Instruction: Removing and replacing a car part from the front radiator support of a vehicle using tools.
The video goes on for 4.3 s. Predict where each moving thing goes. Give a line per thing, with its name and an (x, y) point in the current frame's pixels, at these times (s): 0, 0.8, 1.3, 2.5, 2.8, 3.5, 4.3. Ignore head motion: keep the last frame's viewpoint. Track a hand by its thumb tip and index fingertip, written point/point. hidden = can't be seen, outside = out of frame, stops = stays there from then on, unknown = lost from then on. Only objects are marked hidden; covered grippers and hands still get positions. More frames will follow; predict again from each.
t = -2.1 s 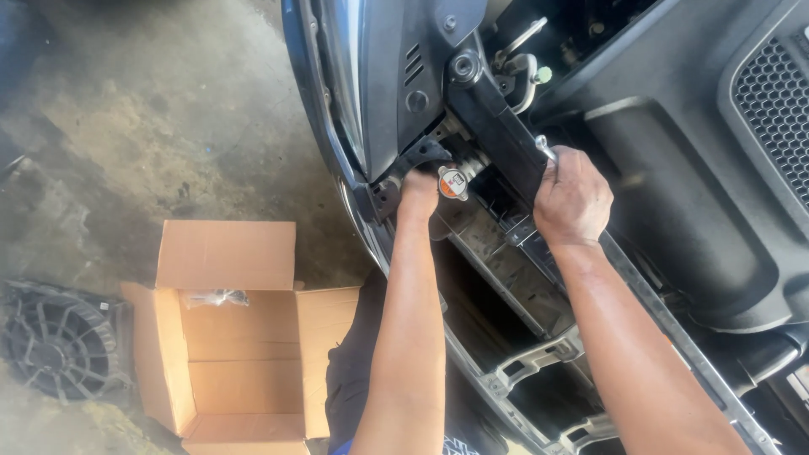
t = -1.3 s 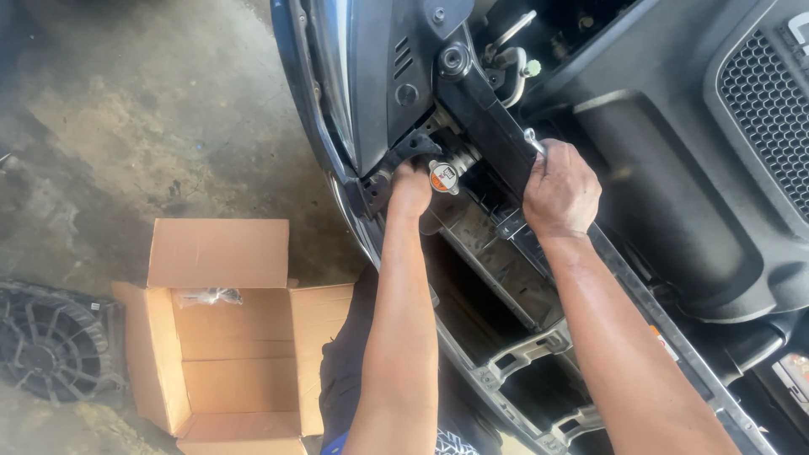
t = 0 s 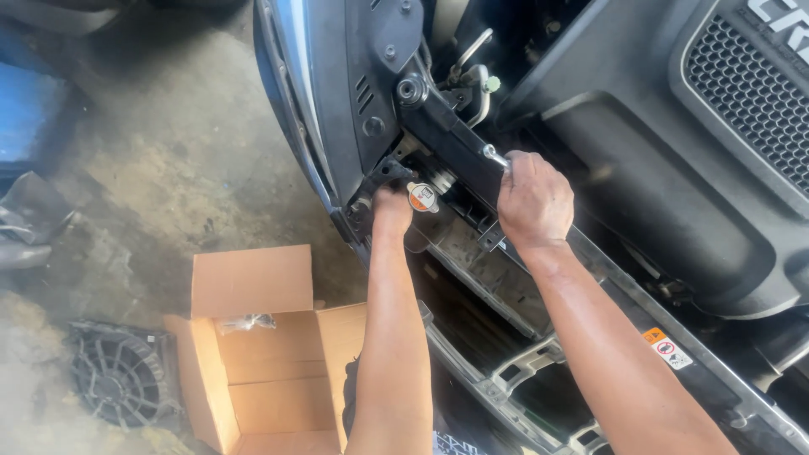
small silver wrench: (499, 159) (498, 161) (499, 160) (498, 159) (497, 161) (476, 309) (457, 276)
left hand: (408, 177)/(414, 175) (412, 179)/(411, 182) (411, 179)/(409, 180) (414, 177)/(419, 168) (414, 181)/(419, 178) (414, 178)/(416, 169) (423, 200)/(423, 200)
right hand: (508, 167)/(511, 160) (510, 168)/(511, 165) (510, 169)/(511, 166) (504, 164)/(507, 158) (505, 168)/(505, 159) (458, 307)/(486, 264) (455, 275)/(471, 223)

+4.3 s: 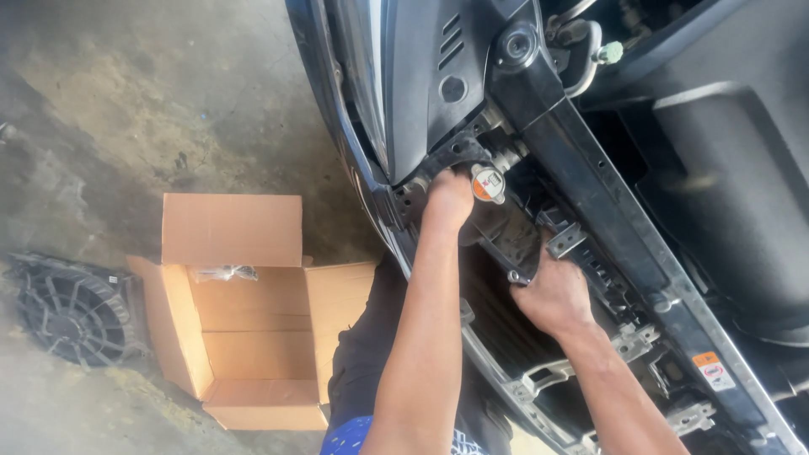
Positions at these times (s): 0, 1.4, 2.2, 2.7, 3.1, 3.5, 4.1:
small silver wrench: (521, 279) (635, 188) (637, 178) (621, 179) (605, 172) (619, 175) (446, 169)
left hand: (466, 176)/(463, 174) (456, 164)/(457, 158) (479, 150)/(474, 160) (459, 149)/(460, 164) (470, 184)/(436, 153) (404, 270)/(422, 228) (410, 165)/(511, 131)
right hand: (519, 278)/(544, 220) (635, 166)/(642, 187) (648, 158)/(647, 182) (634, 157)/(630, 179) (619, 155)/(619, 173) (639, 159)/(635, 179) (462, 152)/(497, 120)

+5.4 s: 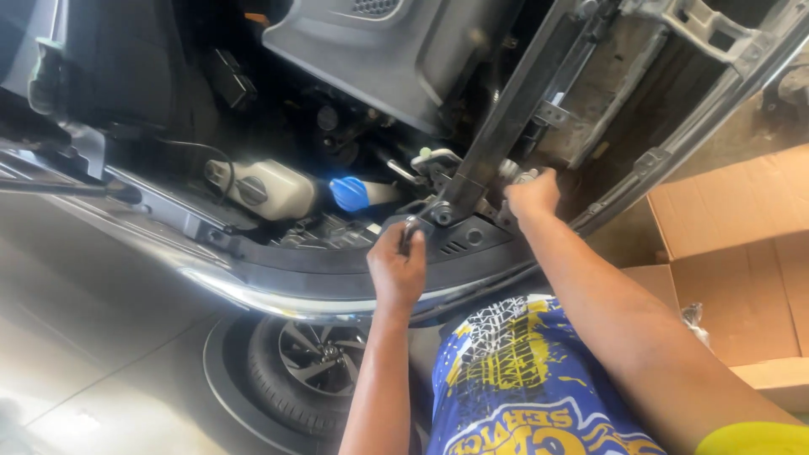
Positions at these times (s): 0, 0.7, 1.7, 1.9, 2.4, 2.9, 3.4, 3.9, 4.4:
small silver wrench: (408, 233) (464, 216) (485, 34) (481, 36) (491, 32) (488, 34) (490, 38) (490, 33) (478, 34)
left hand: (417, 231)/(414, 225) (477, 214)/(481, 207) (532, 202)/(516, 206) (533, 196)/(516, 209) (517, 199)/(510, 204) (513, 209)/(513, 202) (510, 207)/(520, 201) (513, 207)/(519, 199) (529, 193)/(538, 181)
right hand: (509, 190)/(538, 170) (532, 220)/(522, 193) (500, 33)/(518, 30) (496, 36)/(512, 31) (505, 33)/(521, 26) (508, 37)/(524, 31) (507, 36)/(528, 32) (505, 33)/(524, 27) (495, 34)/(516, 26)

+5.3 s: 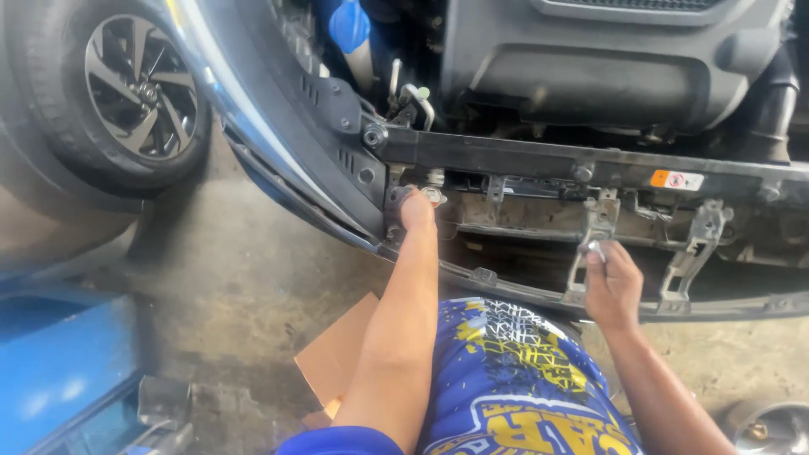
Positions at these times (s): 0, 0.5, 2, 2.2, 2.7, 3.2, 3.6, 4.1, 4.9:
small silver wrench: (598, 252) (648, 296) (645, 359) (646, 360) (654, 376) (650, 365) (659, 367) (650, 374) (649, 384)
left hand: (412, 184)/(428, 194) (406, 184)/(416, 187) (492, 168)/(498, 179) (495, 167)/(501, 177) (418, 174)/(429, 179) (425, 171)/(440, 176) (425, 167)/(439, 174) (416, 171)/(428, 173) (414, 172)/(426, 175)
right hand: (589, 252)/(584, 249) (645, 300)/(641, 295) (645, 374)/(638, 379) (646, 373)/(642, 374) (613, 359)/(600, 351) (645, 372)/(635, 371) (650, 374)/(641, 373) (649, 383)/(642, 382) (645, 390)/(638, 391)

